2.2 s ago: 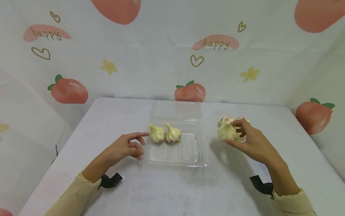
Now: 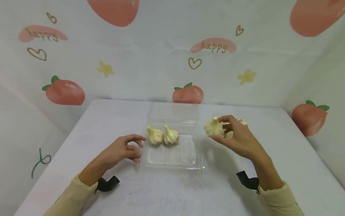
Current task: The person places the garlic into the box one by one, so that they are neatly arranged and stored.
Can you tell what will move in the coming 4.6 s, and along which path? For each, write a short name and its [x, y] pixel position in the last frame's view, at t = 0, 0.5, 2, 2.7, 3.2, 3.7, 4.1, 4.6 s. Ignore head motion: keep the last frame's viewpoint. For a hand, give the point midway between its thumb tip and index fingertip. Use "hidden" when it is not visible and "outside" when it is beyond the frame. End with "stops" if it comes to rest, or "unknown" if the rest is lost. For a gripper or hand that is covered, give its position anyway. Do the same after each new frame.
garlic bulb: [214, 128] [206, 128] [192, 131] [191, 133] [191, 134] [190, 135] [188, 137] [188, 139]
right hand: [214, 130] [206, 131] [193, 133] [191, 134] [191, 136] [189, 137] [188, 139] [188, 140]

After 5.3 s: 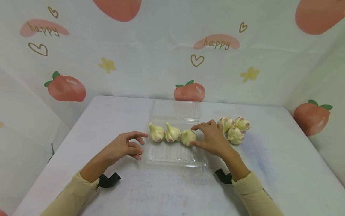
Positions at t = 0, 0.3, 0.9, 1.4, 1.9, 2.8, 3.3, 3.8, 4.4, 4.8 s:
garlic bulb: [235, 136] [235, 136] [235, 136] [235, 136] [234, 137] [233, 140] [232, 140] [228, 137] [231, 137] [225, 139]
right hand: [190, 138] [190, 137] [189, 137] [189, 136] [205, 130] [238, 139] [238, 141] [238, 137] [234, 134] [227, 137]

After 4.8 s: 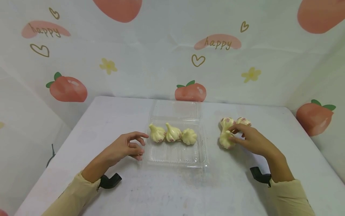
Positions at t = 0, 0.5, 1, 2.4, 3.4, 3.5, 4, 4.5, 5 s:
garlic bulb: [226, 140] [226, 140] [225, 141] [228, 134] [230, 129] [230, 129] [224, 128] [218, 127] [211, 128]
right hand: [228, 137] [226, 142] [227, 143] [230, 137] [233, 132] [233, 132] [228, 131] [222, 131] [213, 131]

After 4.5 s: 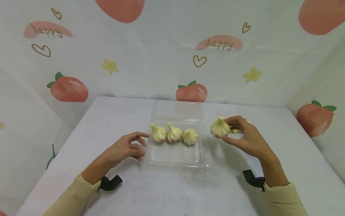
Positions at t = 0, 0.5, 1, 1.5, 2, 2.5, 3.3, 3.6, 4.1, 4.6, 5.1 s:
garlic bulb: [220, 128] [212, 128] [200, 129] [191, 132] [180, 134] [172, 138] [160, 149] [159, 150] stops
right hand: [224, 131] [215, 131] [203, 132] [193, 133] [182, 137] [173, 142] [159, 152] [159, 153] [160, 153] [179, 144] [220, 123]

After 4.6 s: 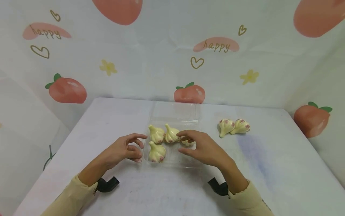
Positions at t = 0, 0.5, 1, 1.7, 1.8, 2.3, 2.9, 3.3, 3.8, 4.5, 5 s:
garlic bulb: [226, 127] [226, 127] [225, 126] [218, 133] [218, 132] [218, 132] [218, 132] [219, 129] [219, 132] [216, 130] [214, 131]
right hand: [177, 144] [217, 123] [224, 125] [222, 134] [222, 133] [219, 131] [222, 124] [219, 128] [216, 133] stops

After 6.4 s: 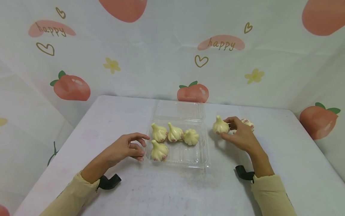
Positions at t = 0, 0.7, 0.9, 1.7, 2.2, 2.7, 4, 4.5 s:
garlic bulb: [220, 126] [223, 124] [224, 123] [227, 120] [229, 119] [228, 120] [217, 123] [211, 124]
right hand: [222, 129] [225, 126] [225, 125] [229, 123] [230, 122] [229, 123] [218, 125] [213, 127]

